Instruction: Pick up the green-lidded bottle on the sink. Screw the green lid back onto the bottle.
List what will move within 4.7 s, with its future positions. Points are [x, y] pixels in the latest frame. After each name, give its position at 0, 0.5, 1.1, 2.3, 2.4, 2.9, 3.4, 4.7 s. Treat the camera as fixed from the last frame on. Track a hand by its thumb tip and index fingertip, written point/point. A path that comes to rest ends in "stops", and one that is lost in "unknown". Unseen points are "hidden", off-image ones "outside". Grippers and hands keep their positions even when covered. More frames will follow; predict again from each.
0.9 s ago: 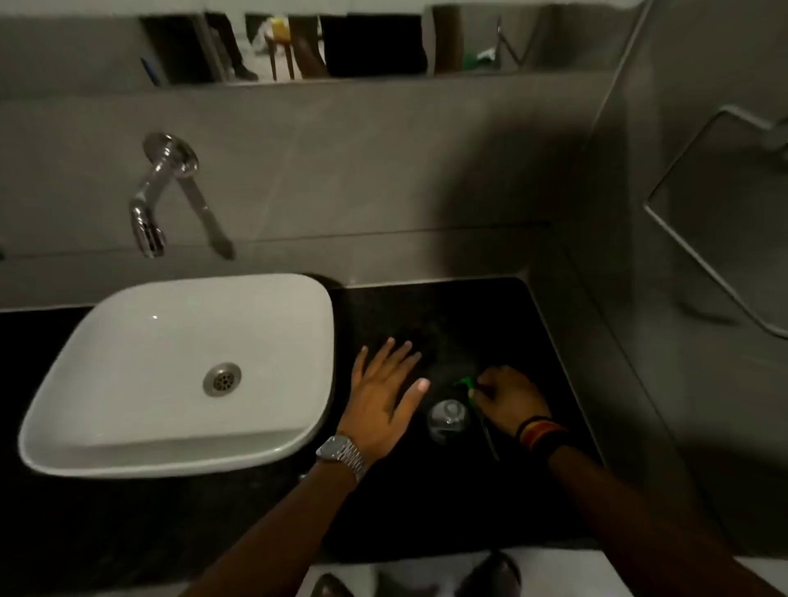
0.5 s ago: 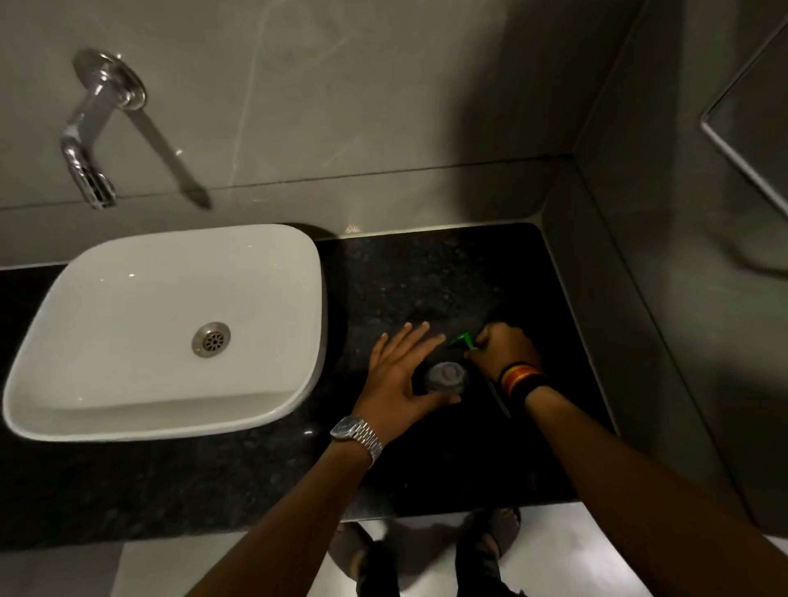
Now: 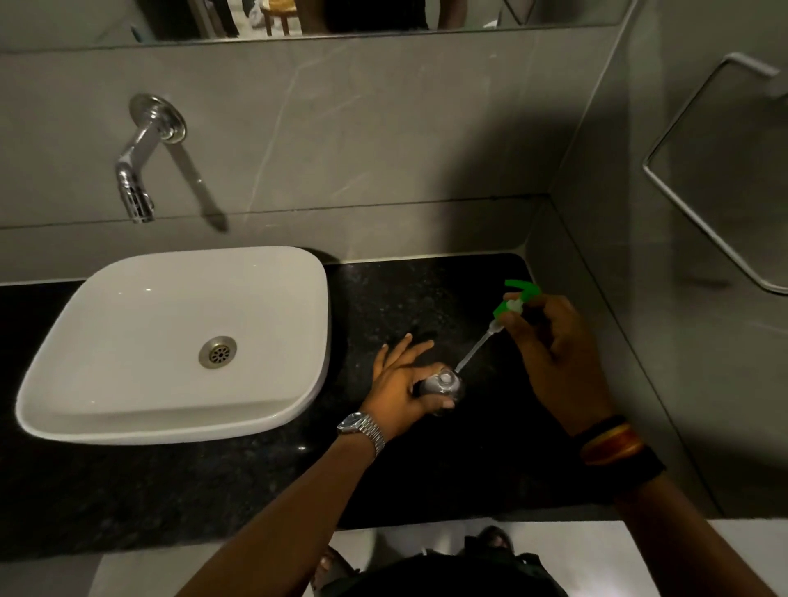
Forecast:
green pump lid with tube: [512, 304] [456, 362] [449, 375] [454, 369] [452, 370] [445, 373] [448, 364] [448, 373]
right hand: [506, 312]/[509, 305] [456, 375]/[450, 360] [449, 382]/[445, 366] [433, 389]/[453, 365] [440, 389]/[446, 365] [441, 389]/[452, 375] [436, 390]/[456, 371] [457, 362]/[450, 349]

